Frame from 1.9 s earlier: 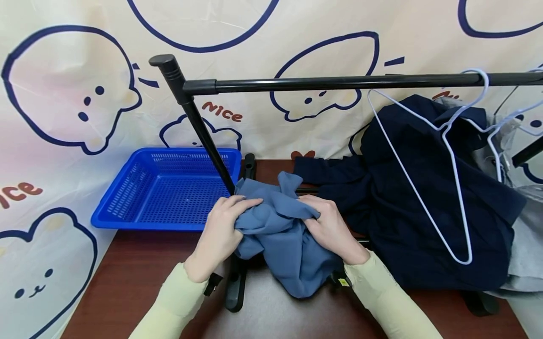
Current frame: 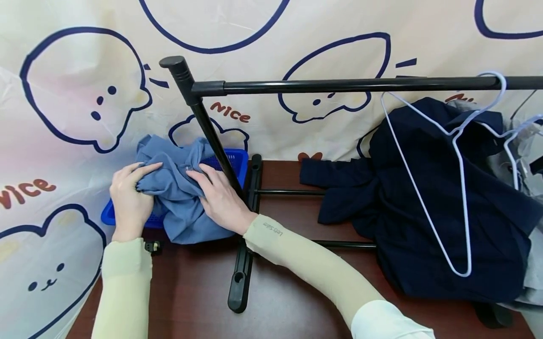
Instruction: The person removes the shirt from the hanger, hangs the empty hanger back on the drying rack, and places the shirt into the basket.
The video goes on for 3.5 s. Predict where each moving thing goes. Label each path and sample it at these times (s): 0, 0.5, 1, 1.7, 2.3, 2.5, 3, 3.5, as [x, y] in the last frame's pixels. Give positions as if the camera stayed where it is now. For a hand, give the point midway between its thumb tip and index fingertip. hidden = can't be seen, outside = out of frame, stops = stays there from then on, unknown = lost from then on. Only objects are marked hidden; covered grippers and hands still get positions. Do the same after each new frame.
blue-gray shirt: [176, 186] [178, 193] [186, 188] [194, 194] stops
left hand: [147, 169] [146, 181] [158, 171] [164, 134] [160, 124] [183, 127] [242, 103] [300, 94]
right hand: [188, 185] [187, 194] [190, 221] [199, 228] [225, 217] [237, 211] [260, 198] [286, 194]

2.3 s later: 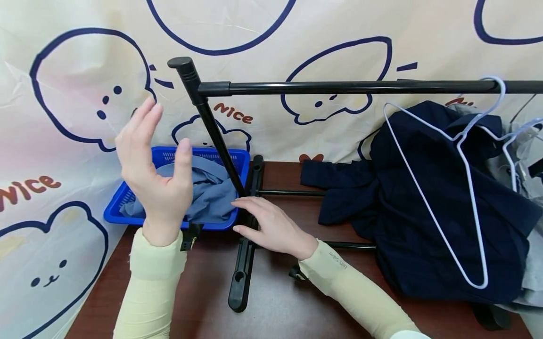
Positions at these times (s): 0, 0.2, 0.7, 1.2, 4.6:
left hand: [168, 123] [191, 126] [248, 104] [304, 95] unknown
right hand: [228, 216] [239, 210] [262, 198] [288, 194] unknown

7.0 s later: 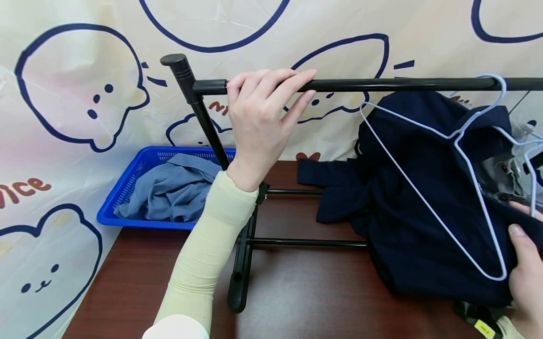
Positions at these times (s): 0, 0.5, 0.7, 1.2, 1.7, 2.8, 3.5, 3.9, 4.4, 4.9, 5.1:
navy shirt: [433, 202] [416, 210] [410, 213] [388, 214] [373, 210] [334, 200] [322, 212] [321, 216] [315, 214] [302, 231] [303, 229]
light blue hanger: [524, 166] [487, 173] [471, 174] [420, 181] [376, 185] [346, 191] [331, 209] [337, 211] [336, 209] [326, 217] [318, 214]
right hand: [508, 212] [485, 216] [474, 213] [431, 219] [389, 208] [350, 201] [345, 222] [352, 215] [353, 208] [343, 220] [335, 218]

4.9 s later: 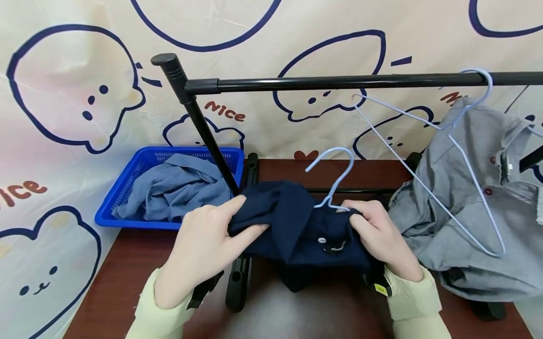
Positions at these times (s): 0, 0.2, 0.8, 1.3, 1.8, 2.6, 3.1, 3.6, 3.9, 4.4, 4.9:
navy shirt: [299, 231] [299, 228] [302, 234] [305, 233] [309, 234] stops
light blue hanger: [322, 217] [315, 213] [303, 209] [303, 206] [302, 208] [302, 208] [302, 209] [301, 208] [300, 207] [291, 208] [284, 208]
left hand: [251, 223] [255, 207] [267, 207] [274, 220] [268, 213] [268, 215] [270, 217] [267, 214] [266, 210] [271, 207] [276, 203]
right hand: [340, 219] [333, 217] [319, 205] [328, 200] [346, 203] [354, 202] [356, 204] [357, 206] [356, 212] [349, 211] [342, 210]

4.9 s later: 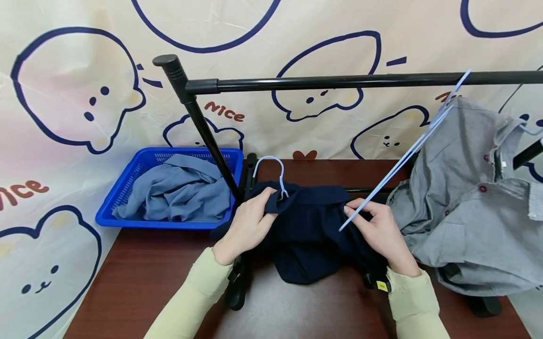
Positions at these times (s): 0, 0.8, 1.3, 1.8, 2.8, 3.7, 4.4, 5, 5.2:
navy shirt: [308, 230] [313, 230] [312, 229] [309, 228] [307, 228] [306, 227] [296, 230] stops
left hand: [275, 202] [268, 196] [273, 196] [270, 192] [268, 189] [273, 194] [271, 199] [263, 203] [264, 205]
right hand: [340, 208] [367, 211] [371, 207] unknown

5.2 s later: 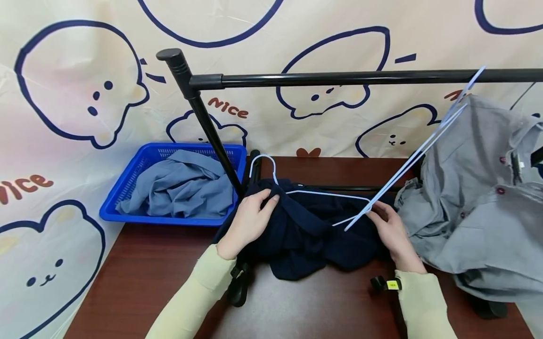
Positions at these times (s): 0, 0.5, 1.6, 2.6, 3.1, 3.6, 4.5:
light blue hanger: [283, 202] [284, 205] [289, 215] [336, 211] [353, 232] [358, 232] [402, 213]
left hand: [267, 203] [268, 204] [277, 208] [277, 205] [293, 216] [294, 218] [277, 223]
right hand: [363, 204] [336, 206] [353, 204] [381, 215] [359, 210] [357, 210] [417, 196]

